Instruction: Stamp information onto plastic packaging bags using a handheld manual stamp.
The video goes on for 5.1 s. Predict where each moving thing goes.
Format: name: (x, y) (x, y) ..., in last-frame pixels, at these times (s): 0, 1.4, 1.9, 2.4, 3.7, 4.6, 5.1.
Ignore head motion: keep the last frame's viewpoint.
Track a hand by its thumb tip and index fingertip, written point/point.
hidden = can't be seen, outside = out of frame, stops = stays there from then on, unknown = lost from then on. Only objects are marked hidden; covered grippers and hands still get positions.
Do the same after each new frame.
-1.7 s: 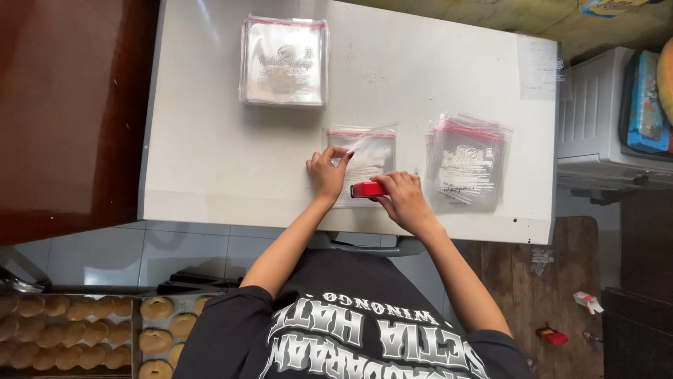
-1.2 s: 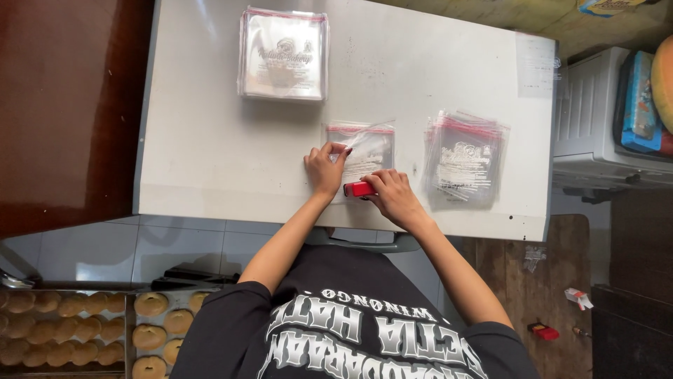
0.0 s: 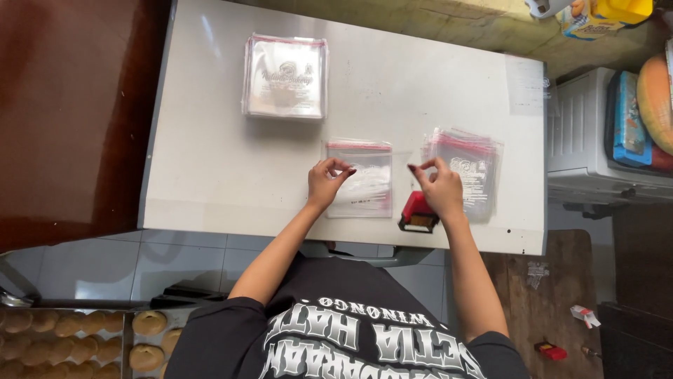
red and black hand stamp: (419, 213) (408, 208) (386, 200) (391, 217) (349, 203) (363, 199) (411, 214)
clear printed plastic bag: (373, 179) (464, 179) stops
left hand: (356, 173)/(349, 169) (401, 208)/(398, 189) (372, 185)/(372, 166) (339, 175)/(335, 159) (330, 170)/(336, 153) (333, 170)/(335, 155) (348, 170)/(351, 154)
right hand: (411, 169)/(421, 172) (406, 149)/(407, 155) (382, 172)/(389, 168) (382, 186)/(385, 182) (334, 201)/(350, 196) (360, 197)/(372, 195) (394, 186)/(390, 183)

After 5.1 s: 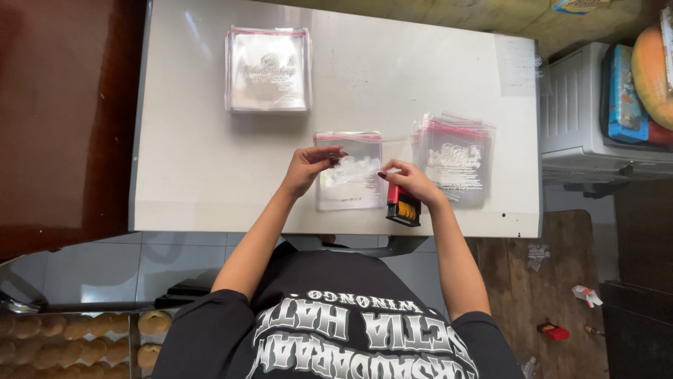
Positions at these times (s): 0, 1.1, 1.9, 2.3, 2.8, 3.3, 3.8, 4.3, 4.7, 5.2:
red and black hand stamp: (404, 203) (498, 188) (423, 183) (428, 164) (412, 151) (342, 193) (339, 195) (366, 176) (387, 178) (433, 159)
clear printed plastic bag: (357, 173) (456, 160) (459, 161) (459, 161) (459, 161) (459, 161) (459, 161) (459, 161) (459, 161) hidden
clear printed plastic bag: hidden (351, 174) (352, 171) (351, 170) (353, 171) (351, 169) (352, 168) (351, 171) (355, 171) (412, 155)
left hand: (337, 162)/(339, 145) (320, 163)/(322, 148) (331, 150)/(325, 143) (352, 174)/(351, 174) (330, 142)/(327, 140) (327, 140)/(325, 140) (327, 141)/(324, 141) (330, 143)/(327, 142) (334, 142)/(331, 140) (331, 143)/(332, 138)
right hand: (386, 176)/(382, 173) (481, 162)/(481, 165) (442, 144)/(416, 170) (453, 137)/(418, 144) (418, 147)/(418, 133) (345, 200)/(339, 182) (343, 204)/(339, 184) (373, 183)/(375, 167) (396, 166)/(389, 161) (442, 147)/(440, 139)

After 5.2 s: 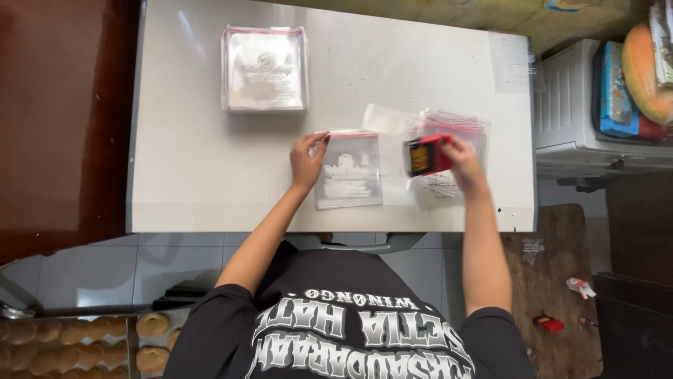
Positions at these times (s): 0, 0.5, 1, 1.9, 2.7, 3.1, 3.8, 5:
red and black hand stamp: (429, 155) (476, 165) (471, 159) (441, 163) (411, 169) (342, 193) (339, 192) (418, 196)
clear printed plastic bag: (408, 151) (454, 159) stops
clear printed plastic bag: (348, 171) (347, 172) (347, 171) (347, 170) (349, 170) (347, 169) (349, 166) (370, 171)
left hand: (327, 140)/(328, 136) (323, 152)/(318, 142) (331, 155)/(326, 155) (332, 159)/(333, 163) (332, 148)/(328, 140) (328, 147)/(323, 142) (328, 146)/(326, 140) (344, 140)/(338, 126)
right hand: (437, 143)/(436, 135) (484, 148)/(485, 151) (480, 145)/(484, 146) (451, 151)/(450, 148) (411, 172)/(414, 157) (348, 201)/(339, 183) (345, 193)/(343, 184) (437, 177)/(422, 172)

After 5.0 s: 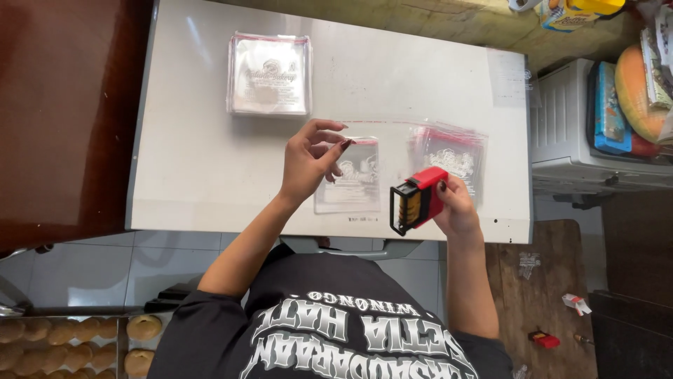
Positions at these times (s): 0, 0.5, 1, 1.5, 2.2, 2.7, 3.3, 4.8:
red and black hand stamp: (419, 200) (438, 229) (450, 242) (458, 250) (470, 253) (451, 182) (467, 182) (341, 196)
clear printed plastic bag: (372, 174) (369, 198) (376, 208) (385, 220) (395, 229) (441, 144) (452, 162) (452, 162)
left hand: (348, 142)/(343, 129) (352, 162)/(344, 143) (356, 172)/(348, 151) (358, 175)/(349, 156) (355, 179)/(344, 156) (356, 156)/(346, 129) (322, 156)/(320, 151) (330, 149)/(329, 142)
right hand: (437, 182)/(423, 177) (470, 215)/(438, 204) (482, 229)/(448, 214) (493, 231)/(455, 219) (501, 223)/(459, 218) (461, 169)/(458, 165) (468, 171)/(473, 167) (344, 202)/(342, 185)

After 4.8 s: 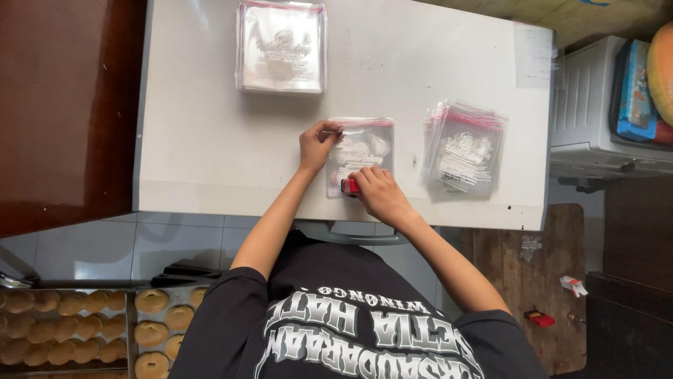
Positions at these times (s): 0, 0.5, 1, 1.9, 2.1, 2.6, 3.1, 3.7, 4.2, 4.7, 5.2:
red and black hand stamp: (352, 186) (365, 177) (394, 168) (489, 162) (487, 167) (497, 158) (450, 155) (428, 165) (348, 185) (345, 188) (388, 167)
clear printed plastic bag: (361, 157) (359, 160) (369, 163) (465, 162) stops
left hand: (341, 135)/(341, 128) (340, 137)/(341, 129) (346, 133)/(342, 123) (329, 141)/(325, 123) (329, 142)/(327, 128) (336, 144)/(328, 127) (338, 146)/(337, 145) (334, 134)/(329, 134) stops
right hand: (355, 192)/(353, 175) (374, 183)/(375, 166) (398, 165)/(398, 149) (504, 145)/(503, 149) (498, 150)/(501, 154) (502, 152)/(516, 152) (449, 150)/(463, 144) (428, 169)/(434, 152) (352, 192)/(347, 174) (349, 193)/(350, 180) (394, 162)/(395, 151)

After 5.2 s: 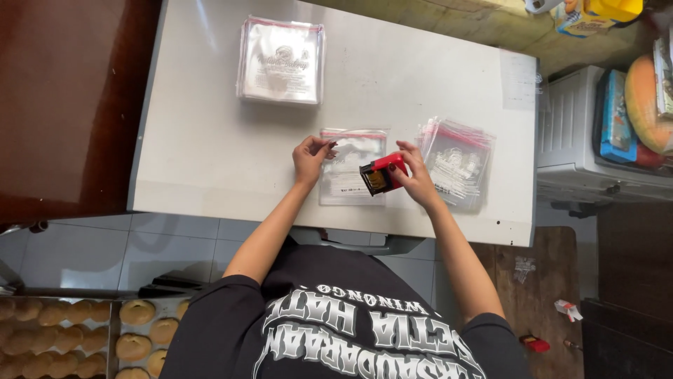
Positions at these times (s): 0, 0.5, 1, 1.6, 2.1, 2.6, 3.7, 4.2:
red and black hand stamp: (384, 175) (400, 166) (487, 169) (490, 169) (375, 183) (345, 195) (380, 171) (399, 175)
clear printed plastic bag: (354, 166) (368, 162) (462, 165) stops
clear printed plastic bag: hidden hidden (358, 171) (360, 168) (358, 169) (356, 171) (359, 165) (367, 160)
left hand: (333, 144)/(328, 144) (348, 143)/(344, 130) (331, 141)/(326, 128) (348, 153)/(351, 138) (333, 138)/(330, 118) (333, 141)/(331, 122) (341, 136)/(343, 116) (335, 126)/(335, 106)
right hand: (390, 170)/(391, 159) (407, 161)/(405, 149) (493, 153)/(493, 158) (500, 157)/(503, 156) (381, 191)/(377, 171) (350, 204)/(344, 186) (390, 162)/(379, 151) (413, 163)/(402, 154)

